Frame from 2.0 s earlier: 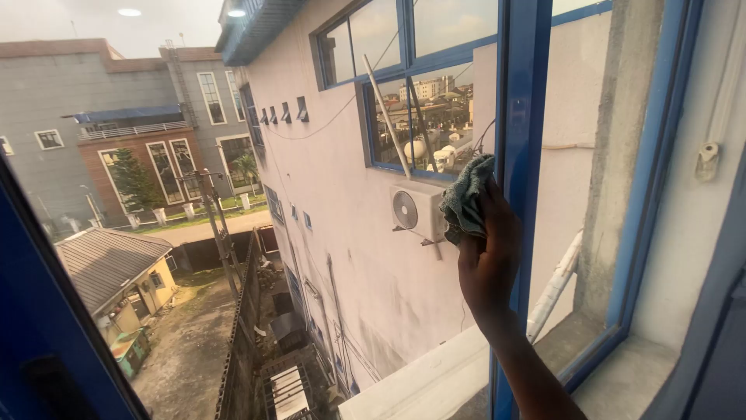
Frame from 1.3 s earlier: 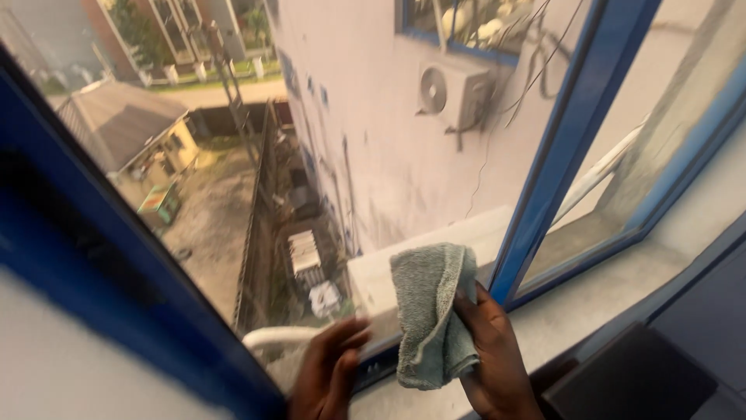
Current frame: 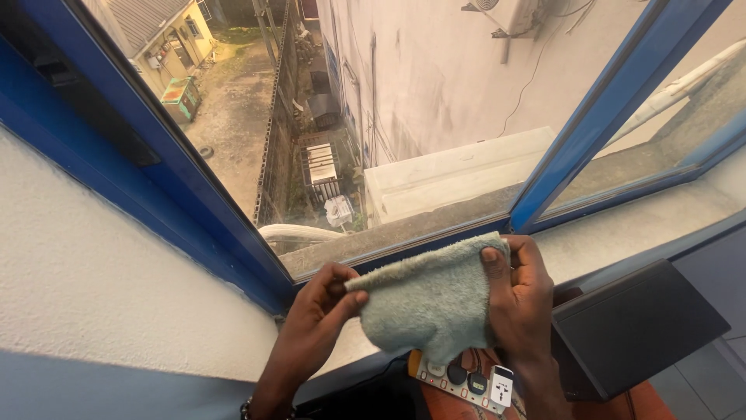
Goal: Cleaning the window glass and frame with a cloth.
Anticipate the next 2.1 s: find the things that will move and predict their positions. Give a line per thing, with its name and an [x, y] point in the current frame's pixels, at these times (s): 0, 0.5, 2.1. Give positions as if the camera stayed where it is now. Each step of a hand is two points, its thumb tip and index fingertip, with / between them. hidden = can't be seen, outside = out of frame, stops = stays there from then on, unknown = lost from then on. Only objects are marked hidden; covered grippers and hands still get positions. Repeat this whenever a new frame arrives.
green microfiber cloth: [429, 299] [426, 296] [419, 287]
left hand: [366, 297]/[361, 289] [361, 274]/[365, 278] [375, 270]/[371, 252]
right hand: [485, 253]/[482, 252] [491, 253]/[482, 257] [449, 295]/[429, 265]

